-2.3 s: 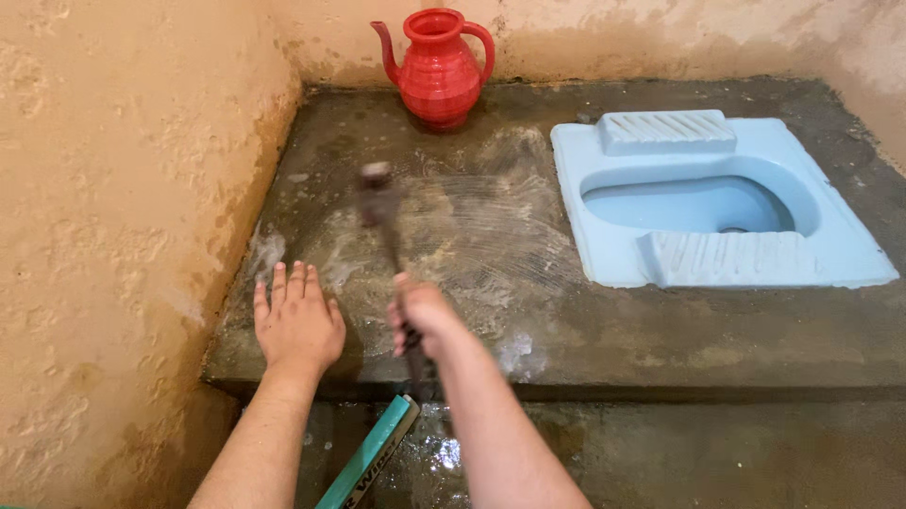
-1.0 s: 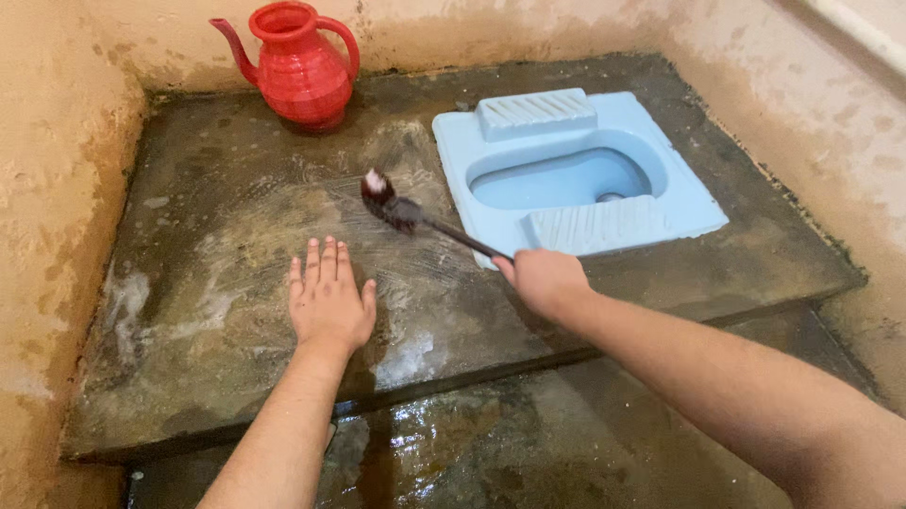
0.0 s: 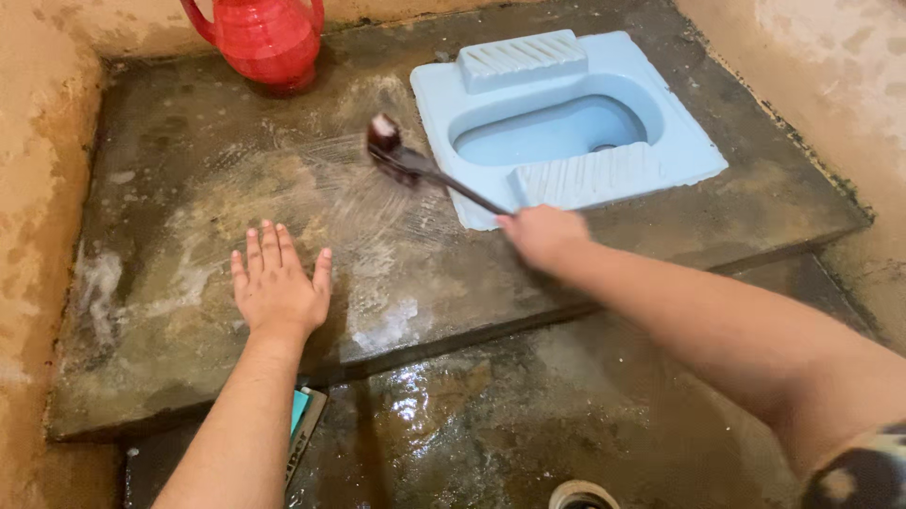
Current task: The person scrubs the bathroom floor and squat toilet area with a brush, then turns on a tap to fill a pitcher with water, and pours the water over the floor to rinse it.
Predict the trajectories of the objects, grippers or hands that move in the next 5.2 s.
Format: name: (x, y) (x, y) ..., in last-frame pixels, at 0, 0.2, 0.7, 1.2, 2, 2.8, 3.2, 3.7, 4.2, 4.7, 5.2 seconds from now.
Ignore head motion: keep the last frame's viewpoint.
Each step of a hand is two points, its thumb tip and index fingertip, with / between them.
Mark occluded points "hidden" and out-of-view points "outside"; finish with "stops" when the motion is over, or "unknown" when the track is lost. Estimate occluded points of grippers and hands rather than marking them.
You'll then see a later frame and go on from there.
dark long-handled toilet brush: (464, 191) (410, 243) (459, 187) (462, 276) (491, 254) (394, 226) (408, 183) (376, 218) (330, 264) (380, 268) (401, 231)
left hand: (324, 255)/(277, 225) (336, 244)/(281, 214) (321, 250)/(262, 221) (283, 242)/(227, 218) (256, 276)/(199, 259) (265, 281)/(211, 265) (261, 287)/(206, 272) (258, 295)/(198, 275) (256, 299)/(196, 283) (243, 306)/(180, 293) (248, 305)/(186, 291)
right hand: (499, 220)/(525, 241) (451, 263)/(484, 282) (492, 214)/(521, 234) (520, 289)/(553, 274) (532, 270)/(565, 257) (430, 257)/(468, 277) (433, 216)/(465, 226) (413, 241)/(448, 253) (376, 288)/(416, 289) (425, 293)/(463, 303) (434, 263)/(474, 286)

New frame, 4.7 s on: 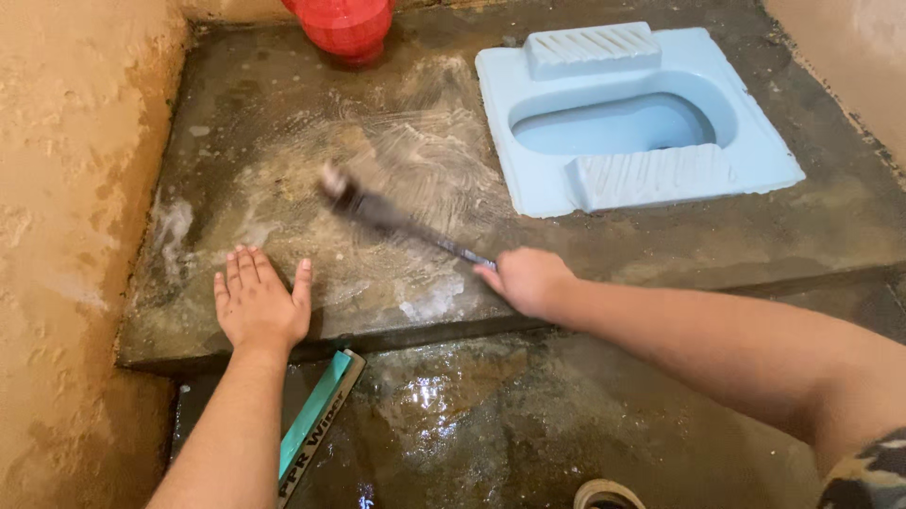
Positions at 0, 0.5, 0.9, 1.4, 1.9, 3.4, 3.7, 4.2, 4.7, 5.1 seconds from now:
dark long-handled toilet brush: (436, 240) (461, 206) (503, 176) (524, 240) (539, 260) (494, 194) (509, 157) (431, 202) (427, 185) (446, 158)
left hand: (304, 263)/(248, 244) (309, 262)/(254, 243) (318, 261)/(262, 240) (297, 266)/(250, 247) (306, 264)/(254, 244) (354, 257)/(309, 231) (352, 256)/(306, 229) stops
right hand: (478, 269)/(513, 285) (491, 241)/(527, 269) (530, 212)/(557, 227) (557, 265)/(600, 263) (583, 283)/(620, 271) (517, 231)/(542, 255) (535, 194)/(558, 215) (467, 228)/(497, 234) (448, 219)/(474, 239) (462, 184)/(490, 201)

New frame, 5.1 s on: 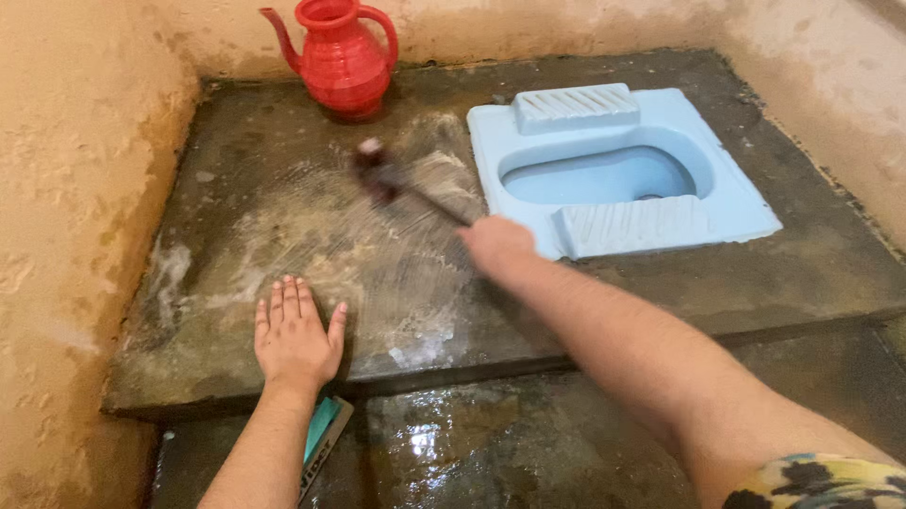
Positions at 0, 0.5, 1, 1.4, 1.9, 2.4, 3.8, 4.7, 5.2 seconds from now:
dark long-handled toilet brush: (439, 209) (442, 216) (357, 221) (351, 248) (378, 285) (495, 437) (537, 498) (671, 426) (553, 447)
left hand: (341, 307)/(295, 278) (341, 281)/(295, 251) (346, 270)/(307, 203) (328, 250)/(298, 161) (341, 317)/(371, 258) outside/(515, 502) outside (499, 478)/(531, 353) (570, 325)/(559, 241)
right hand: (454, 234)/(482, 250) (454, 245)/(463, 229) (379, 282)/(396, 268) (358, 284)/(376, 273) (388, 377)/(408, 365) outside outside outside outside

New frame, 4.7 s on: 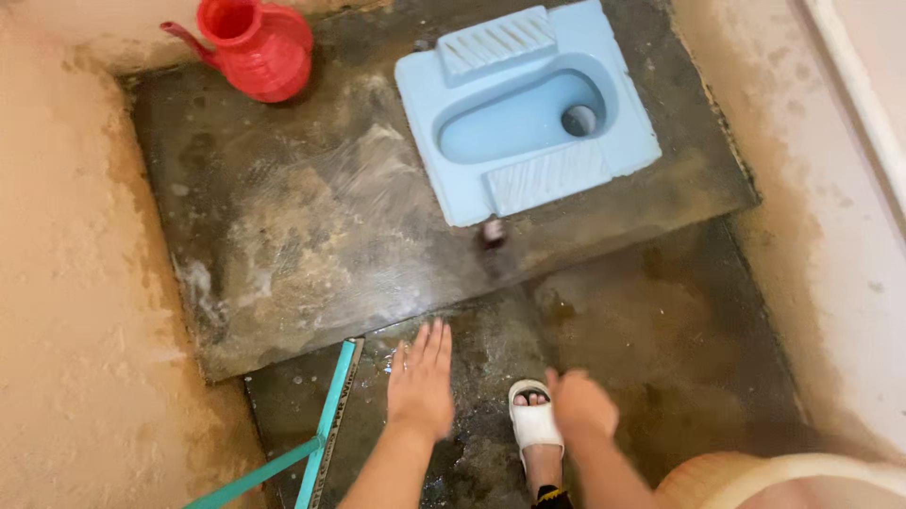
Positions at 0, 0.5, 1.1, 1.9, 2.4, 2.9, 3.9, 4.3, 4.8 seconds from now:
dark long-handled toilet brush: (531, 322) (461, 350) (553, 297) (487, 321) (467, 304) (426, 309) (578, 431) (612, 466) (667, 489)
left hand: (430, 395)/(442, 327) (456, 323)/(451, 264) (498, 287)/(492, 228) (469, 307)/(461, 248) (434, 340)/(422, 285) (395, 381)/(379, 321) (529, 473)/(528, 410) (592, 504)/(599, 441) outside
right hand: (549, 370)/(573, 389) (489, 383)/(510, 387) (553, 353)/(559, 366) (504, 369)/(514, 390) (482, 361)/(497, 379) (449, 394)/(465, 373) outside outside outside

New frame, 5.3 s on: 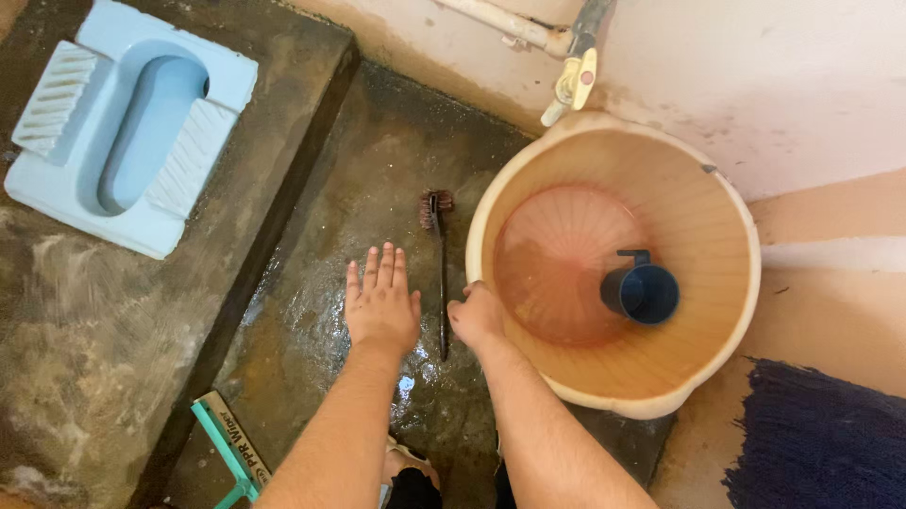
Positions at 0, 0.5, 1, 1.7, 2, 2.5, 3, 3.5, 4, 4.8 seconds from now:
left hand: (415, 292)/(396, 249) (378, 285)/(354, 241) (232, 309)/(191, 270) (3, 392)/outside outside outside outside outside outside outside
right hand: (456, 306)/(468, 293) (415, 311)/(427, 260) (283, 300)/(275, 243) (66, 347)/(24, 301) outside outside outside outside outside outside

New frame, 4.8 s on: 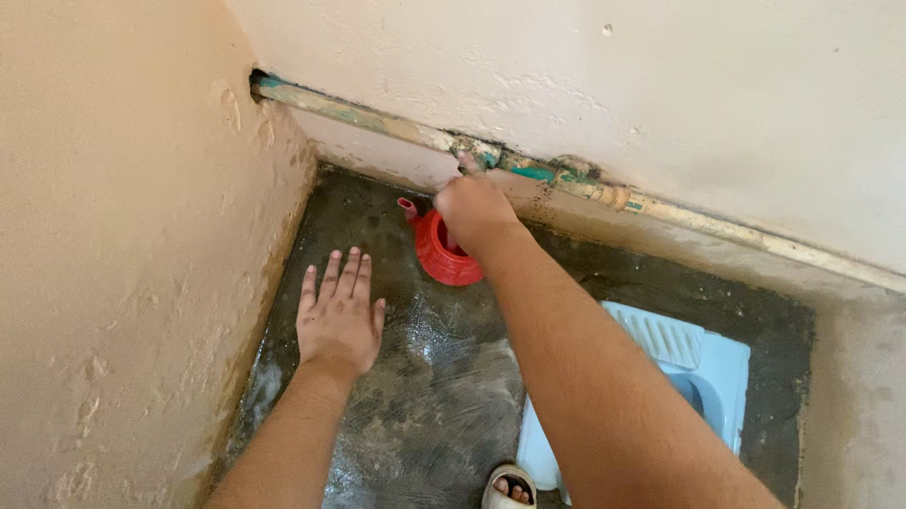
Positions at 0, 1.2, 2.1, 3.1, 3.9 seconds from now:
left hand: (379, 301)/(362, 255) (374, 387)/(364, 335) (373, 389)/(363, 335) (358, 400)/(348, 348) (368, 376)/(357, 328)
right hand: (459, 224)/(458, 219) (430, 390)/(465, 314) (433, 407)/(460, 337) (417, 424)/(444, 354) (454, 340)/(453, 291)

